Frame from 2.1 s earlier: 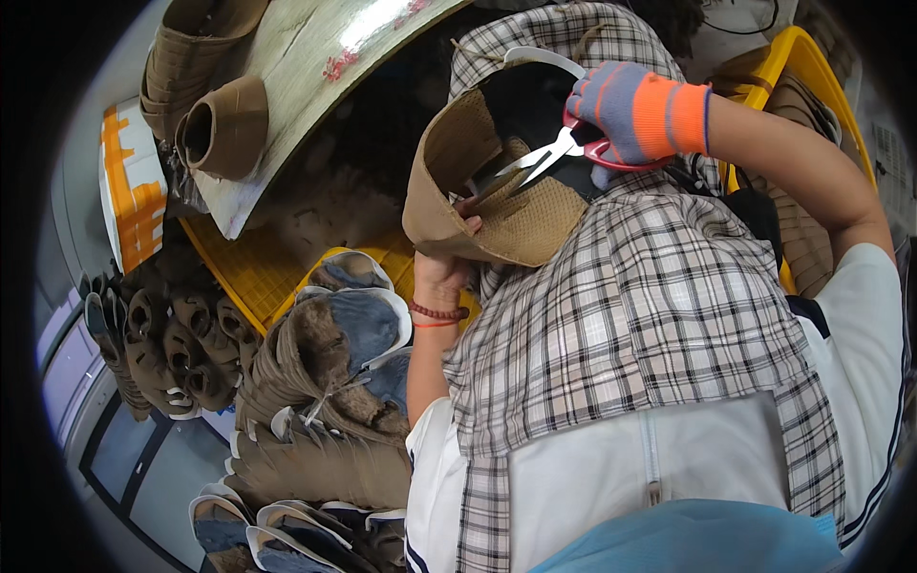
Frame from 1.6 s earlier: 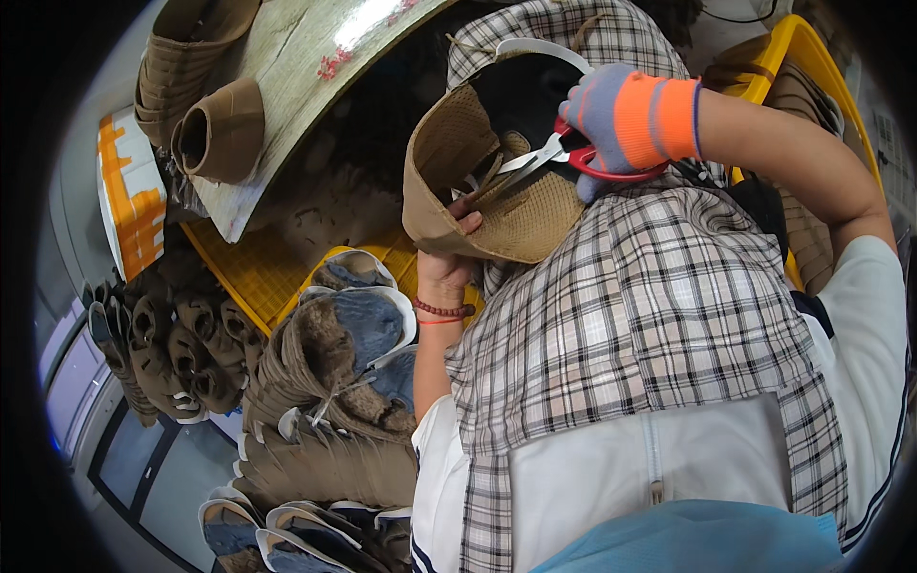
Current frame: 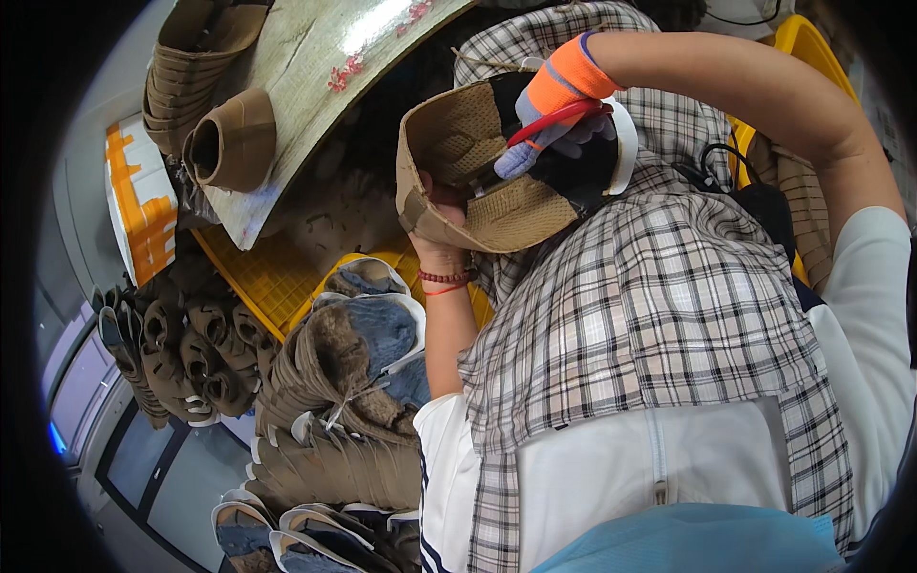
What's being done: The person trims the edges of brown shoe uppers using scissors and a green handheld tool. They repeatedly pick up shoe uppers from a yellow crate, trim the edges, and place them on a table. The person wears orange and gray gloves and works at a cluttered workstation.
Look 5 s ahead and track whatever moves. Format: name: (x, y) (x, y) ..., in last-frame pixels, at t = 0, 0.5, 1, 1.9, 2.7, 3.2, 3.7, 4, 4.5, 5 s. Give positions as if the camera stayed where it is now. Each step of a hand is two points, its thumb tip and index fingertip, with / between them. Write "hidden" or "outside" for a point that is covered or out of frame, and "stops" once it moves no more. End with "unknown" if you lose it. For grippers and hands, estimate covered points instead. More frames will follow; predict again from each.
red-handled scissors: (521, 140) (533, 167) (625, 126) (605, 115) hidden hidden hidden hidden hidden hidden
brown shoe upper: (494, 165) (493, 163) (446, 257) (236, 159) (225, 180) hidden outside (205, 4) (193, 16) (199, 10)
brown shoe upper: (234, 140) (234, 140) (234, 140) (232, 177) (187, 149) hidden hidden outside (187, 2) outside
long stack of brown shoe uppers: (193, 69) (193, 69) (193, 69) (193, 69) (193, 69) (189, 54) (216, 31) (209, 61) (197, 65) (192, 69)
left hand: (418, 176)/(420, 145) (418, 182)/(420, 154) (383, 276)/(363, 241) (199, 152)/(209, 139) (178, 251)/(153, 235) (143, 194)/(141, 200) (148, 171)/(155, 150) (156, 199)/(165, 176) (142, 168)/(115, 174) (144, 122)/(139, 125)
right hand: (519, 165)/(584, 150) (546, 202)/(586, 162) (641, 143)/(651, 167) (618, 120)/(626, 150) unknown

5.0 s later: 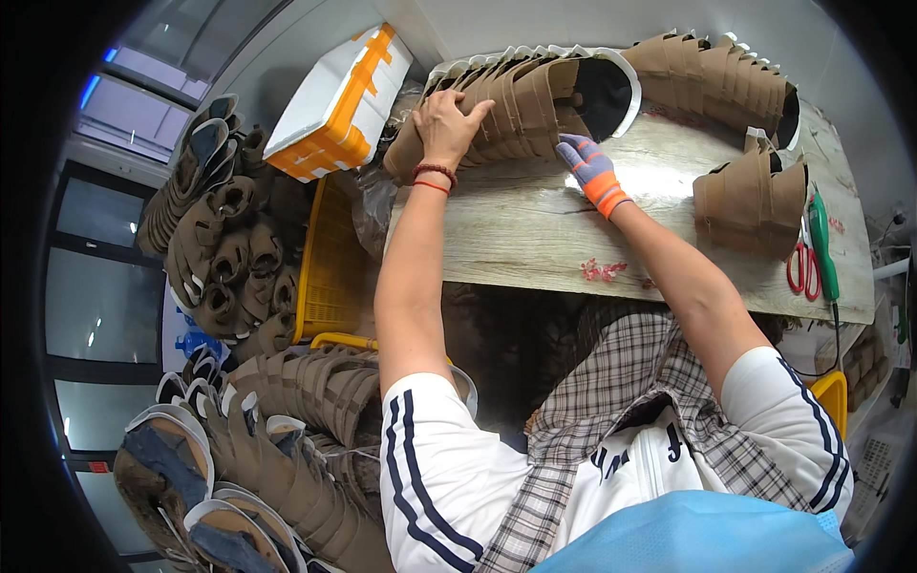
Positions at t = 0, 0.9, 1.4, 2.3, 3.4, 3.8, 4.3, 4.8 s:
brown shoe upper: (566, 100) (551, 71) (567, 53) (575, 64) hidden hidden hidden hidden
brown shoe upper: (590, 97) (576, 68) (588, 48) (592, 60) hidden hidden hidden hidden
long stack of brown shoe uppers: (499, 112) (484, 105) (500, 71) (546, 82) stops
long stack of brown shoe uppers: (712, 86) (712, 86) (712, 86) (734, 92) (733, 81) stops
left hand: (477, 105)/(464, 96) (384, 150)/(385, 146) (422, 105)/(424, 111) (677, 89)/(673, 80) (620, 209)/(614, 200) (669, 286)/(670, 280) (668, 313)/(668, 308) (674, 310)/(672, 306)
right hand: (560, 148)/(561, 140) (484, 88)/(503, 65) (540, 71)/(568, 75) (788, 120)/(788, 113) (779, 501)/(776, 507) (797, 520)/(791, 516) (831, 428)/(833, 431) (803, 464)/(807, 459)

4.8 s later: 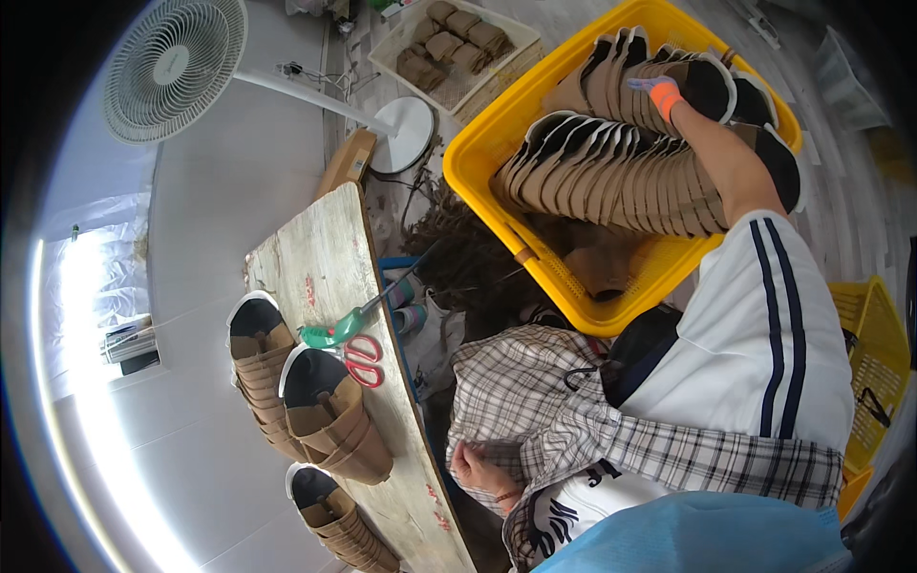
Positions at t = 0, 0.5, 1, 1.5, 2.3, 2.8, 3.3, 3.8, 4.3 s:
green handheld trimming tool: (334, 331) (334, 331) (334, 331) (334, 331) (365, 353) (389, 349) (396, 479) (440, 518) (441, 542)
short stack of brown shoe uppers: (652, 89) (583, 94) (292, 331) (285, 290) (301, 321) stops
brown shoe upper: (573, 89) (478, 117) (321, 420) (325, 492) (372, 475) (376, 540) (420, 546) (432, 542) (423, 550)
brown shoe upper: hidden (523, 91) (315, 336) (348, 390) stops
left hand: (461, 448)/(461, 441) (441, 309)/(408, 290) (368, 444)/(355, 436) (353, 514)/(341, 501) (431, 458)/(425, 458) (402, 551)/(391, 536) (429, 563)/(418, 557) (434, 553)/(422, 544) (438, 557)/(424, 546)
right hand: (634, 80)/(627, 71) (627, 91)/(606, 88) (346, 265)/(325, 251) (302, 242)/(304, 210) (380, 325)/(370, 302) (426, 307)/(416, 297) (435, 423)/(412, 399) (479, 450)/(447, 441) (485, 476)/(449, 468)

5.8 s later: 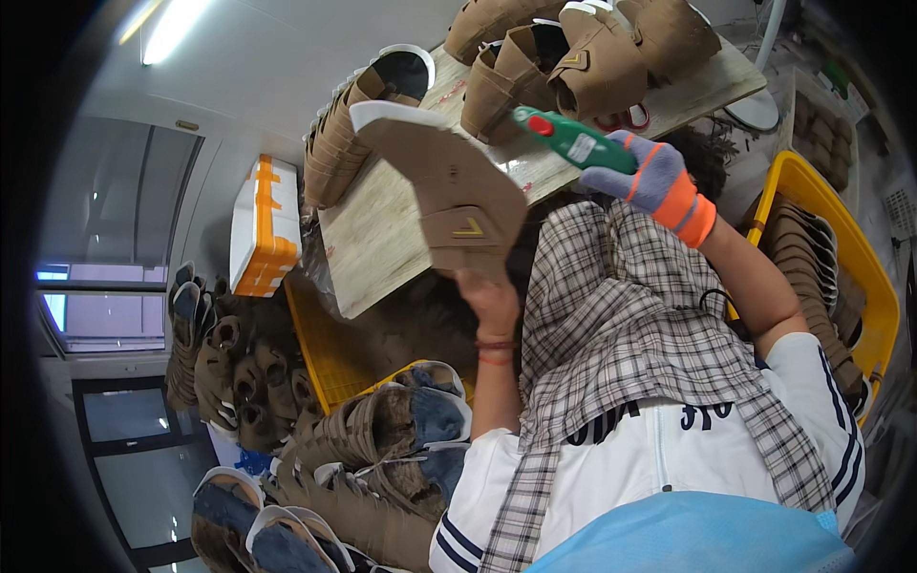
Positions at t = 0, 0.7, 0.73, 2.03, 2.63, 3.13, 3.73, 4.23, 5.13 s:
green handheld trimming tool: (576, 143) (653, 160) (652, 160) (620, 184) (587, 186) (569, 175) (589, 140) (638, 209) (662, 219)
brown shoe upper: (456, 193) (420, 230) stops
brown shoe upper: (487, 103) (494, 96) (495, 93) (469, 188) (470, 171) (477, 163) (501, 143) (511, 217) (427, 192)
left hand: (495, 252)/(481, 238) (488, 114)/(480, 109) (488, 110)/(480, 103) (396, 203)/(408, 181) (393, 215)/(409, 183) (452, 212)/(436, 185) (541, 213)/(539, 203) (430, 265)/(435, 254) (402, 220)/(381, 203)
right hand: (587, 180)/(600, 156) (658, 184)/(668, 179) (656, 184)/(666, 179) (635, 219)/(643, 170) (603, 226)/(608, 170) (588, 222)/(591, 169) (601, 182)/(605, 157) (651, 240)/(657, 196) (669, 250)/(677, 209)

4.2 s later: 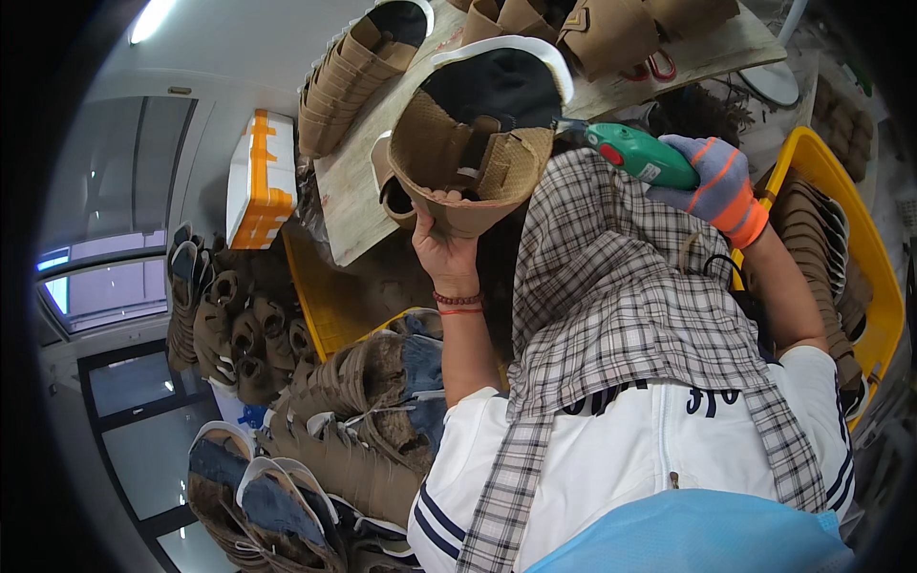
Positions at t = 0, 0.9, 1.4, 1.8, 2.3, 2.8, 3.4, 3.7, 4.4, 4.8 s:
green handheld trimming tool: (640, 156) (667, 171) (661, 146) (625, 125) (622, 146) (587, 142) (587, 115) (594, 89) (578, 133) (618, 132)
brown shoe upper: (473, 143) (392, 122) (344, 140) stops
brown shoe upper: (487, 23) (487, 23) (460, 15) (395, 121) (463, 119) (487, 88) (450, 90) (484, 84) (325, 163) (343, 141)
left hand: (416, 207)/(422, 196) (392, 163)/(369, 147) (485, 52)/(474, 45) (341, 158)/(348, 135) (390, 138)/(408, 116) (432, 145)/(434, 118) (504, 153)/(501, 146) (539, 164)/(539, 148) (416, 200)/(408, 189) (357, 182)/(335, 176)
right hand: (654, 191)/(662, 144) (673, 205)/(684, 163) (666, 183)/(680, 145) (634, 162)/(647, 113) (638, 181)/(648, 131) (602, 186)/(608, 130) (596, 164)/(607, 120) (607, 130)/(613, 107) (593, 170)/(604, 143) (626, 165)/(635, 148)

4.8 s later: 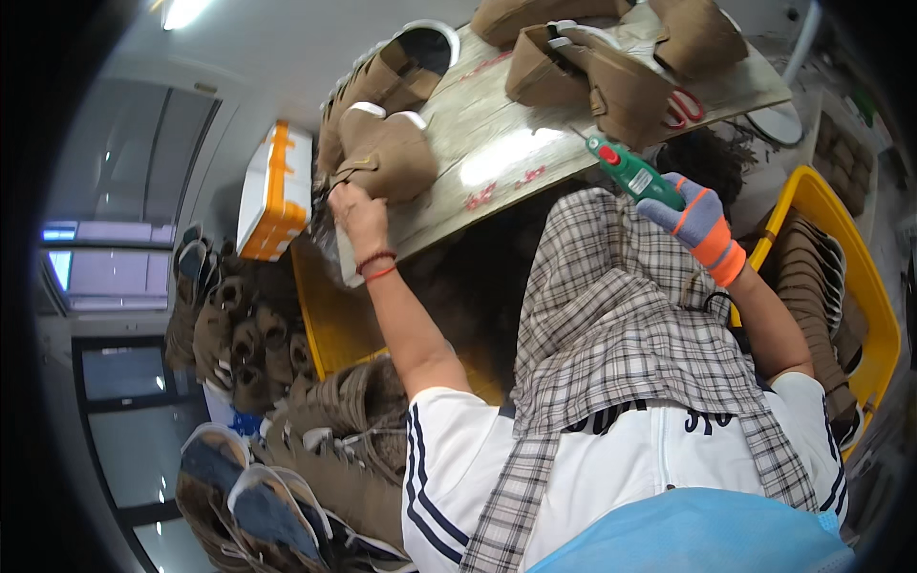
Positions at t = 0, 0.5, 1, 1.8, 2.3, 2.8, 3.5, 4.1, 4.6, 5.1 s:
green handheld trimming tool: (633, 175) (672, 172) (642, 152) (622, 178) (604, 184) (577, 178) (584, 145) (674, 120) (731, 159) (711, 172)
brown shoe upper: (628, 92) (628, 92) (628, 92) (628, 92) (628, 92) (628, 92) (628, 92) (628, 92) (628, 92) (620, 133)
brown shoe upper: (543, 70) (553, 62) (440, 125) (453, 166) (460, 174) (442, 161) (454, 139) (455, 76) (481, 102) (481, 102)
left hand: (381, 201)/(361, 192) (530, 82)/(529, 85) (385, 138)/(393, 125) (369, 189)/(381, 165) (376, 199)/(387, 172) (413, 223)/(397, 189) (516, 207)/(515, 191) (444, 141)/(444, 123) (652, 153)/(659, 159) (564, 162)/(563, 148)
right hand: (639, 206)/(648, 190) (673, 199)/(682, 192) (645, 189)/(663, 149) (634, 213)/(647, 162) (621, 220)/(634, 164) (598, 228)/(602, 166) (595, 196)/(607, 152) (676, 155)/(683, 145) (730, 177)/(733, 184) (709, 198)/(721, 183)

